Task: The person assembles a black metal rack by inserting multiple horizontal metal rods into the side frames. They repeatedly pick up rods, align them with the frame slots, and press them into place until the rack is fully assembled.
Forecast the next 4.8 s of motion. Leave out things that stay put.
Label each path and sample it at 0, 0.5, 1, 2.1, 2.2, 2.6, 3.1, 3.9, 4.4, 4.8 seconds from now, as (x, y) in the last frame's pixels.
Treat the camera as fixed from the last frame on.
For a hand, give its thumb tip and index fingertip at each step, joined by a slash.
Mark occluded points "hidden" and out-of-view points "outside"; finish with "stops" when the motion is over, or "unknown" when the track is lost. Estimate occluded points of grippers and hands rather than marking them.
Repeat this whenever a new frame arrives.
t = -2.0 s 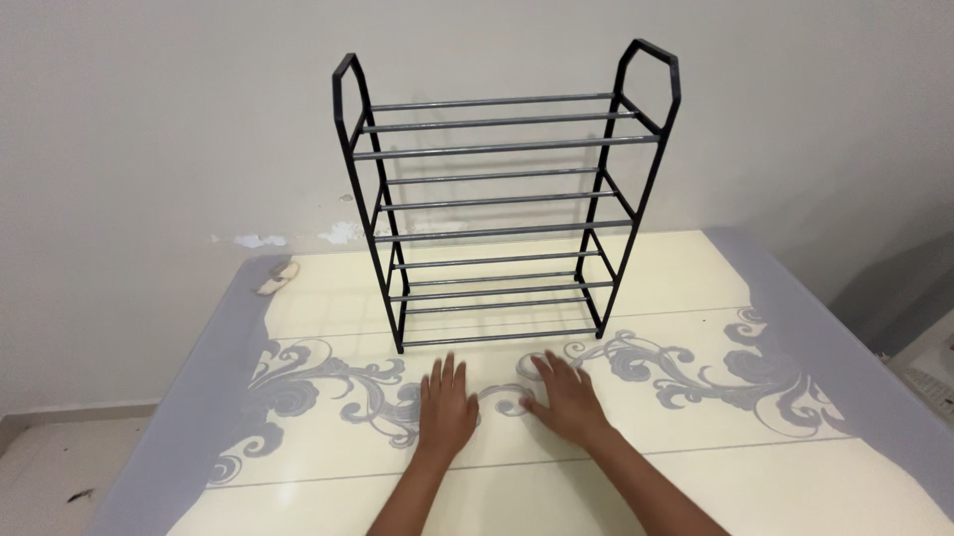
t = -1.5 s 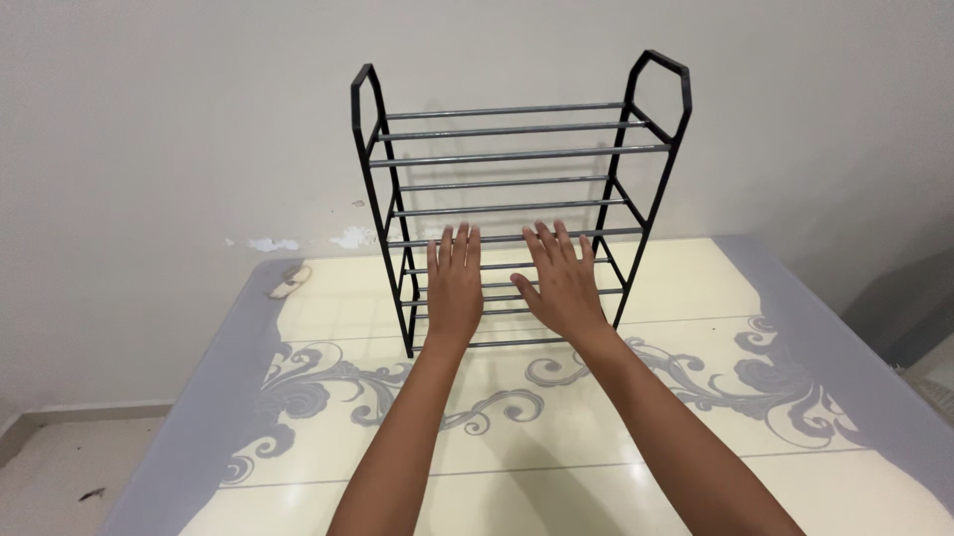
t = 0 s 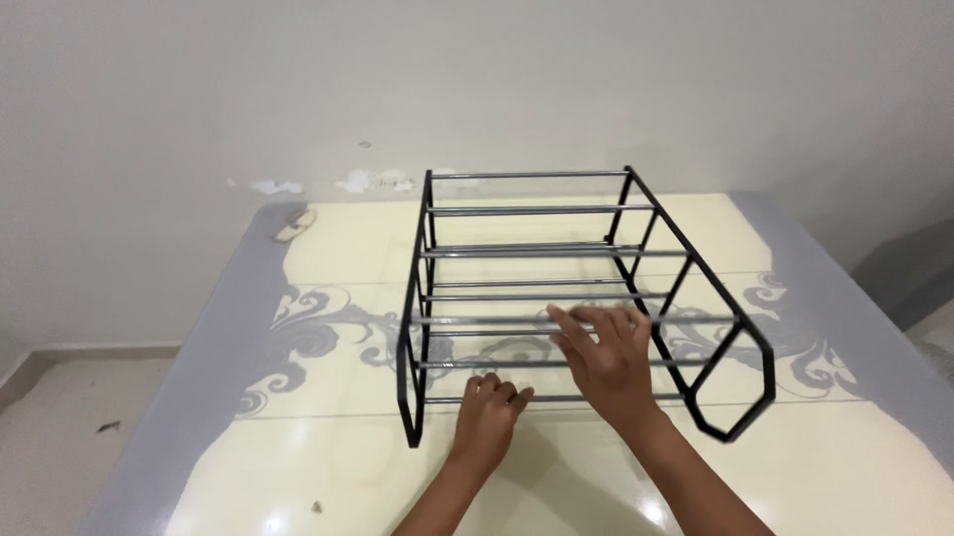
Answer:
black metal shoe rack: (549, 290) (541, 298) (534, 297) (524, 288) (525, 288) (527, 289) (532, 291) (538, 292) (546, 294) (552, 296)
gray metal rod: (574, 320) (572, 358) (570, 362) (553, 353) (553, 353) (556, 354) (563, 355) (564, 348) (564, 354) (564, 357)
left hand: (506, 408)/(526, 389) (523, 427)/(529, 411) (425, 384)/(397, 345) (422, 407)/(402, 363) (421, 407)/(403, 363) (420, 407)/(402, 367) (424, 409)/(405, 367) (433, 403)/(408, 360) (515, 402)/(516, 369) (595, 384)/(613, 352)
right hand: (556, 335)/(554, 308) (543, 363)/(534, 347) (536, 365)/(536, 354) (418, 369)/(428, 360) (416, 370)/(430, 361) (418, 372)/(434, 364) (427, 375)/(439, 368) (490, 377)/(492, 334) (717, 335)/(725, 313) (749, 374)/(726, 350)

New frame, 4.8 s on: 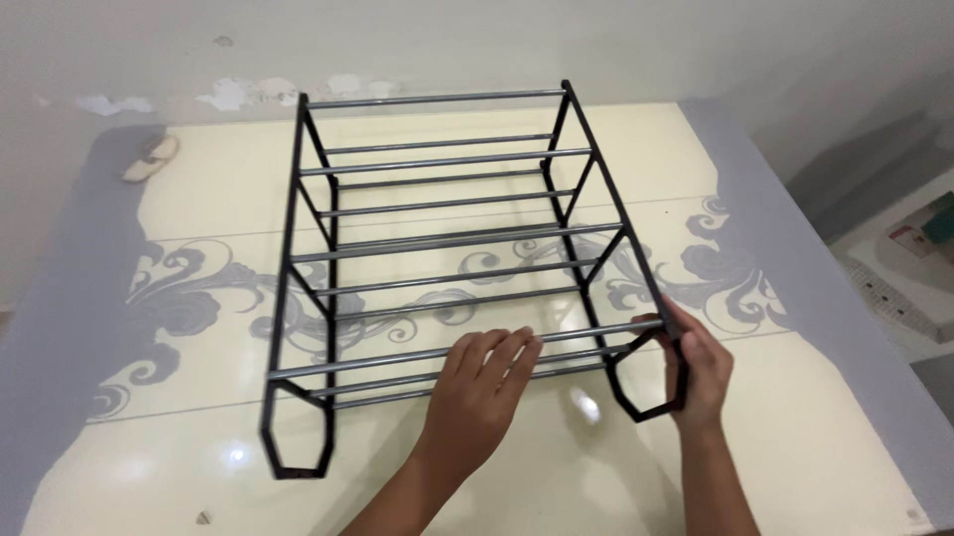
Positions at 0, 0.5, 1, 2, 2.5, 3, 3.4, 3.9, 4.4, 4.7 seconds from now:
gray metal rod: (470, 350) (441, 354) (439, 359) (375, 404) (365, 437) (126, 422) (146, 354) (129, 361) (114, 356) (113, 359)
left hand: (511, 374)/(532, 337) (570, 355)/(583, 332) (584, 350)/(562, 354) (510, 379)/(527, 356) (398, 434)/(426, 396) (133, 440)/(114, 424) (161, 369)/(154, 366) (141, 363)/(134, 362) (129, 356)/(116, 354) (130, 358)/(109, 353)
right hand: (690, 336)/(665, 301) (659, 384)/(641, 315) (651, 381)/(639, 316) (647, 374)/(663, 349) (564, 374)/(558, 364) (446, 393)/(438, 368) (400, 424)/(380, 409) (417, 416)/(397, 403) (417, 412)/(397, 399) (426, 409)/(406, 395)

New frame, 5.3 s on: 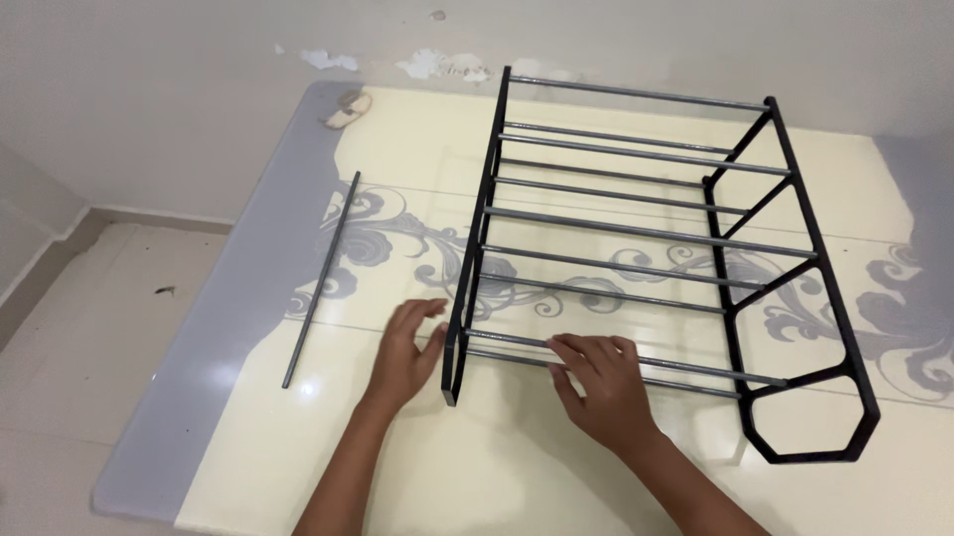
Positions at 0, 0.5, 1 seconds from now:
left hand: (442, 327)/(442, 302) (461, 342)/(464, 330) (456, 344)/(461, 332)
right hand: (555, 367)/(553, 342) (472, 338)/(482, 326) (459, 336)/(487, 339)

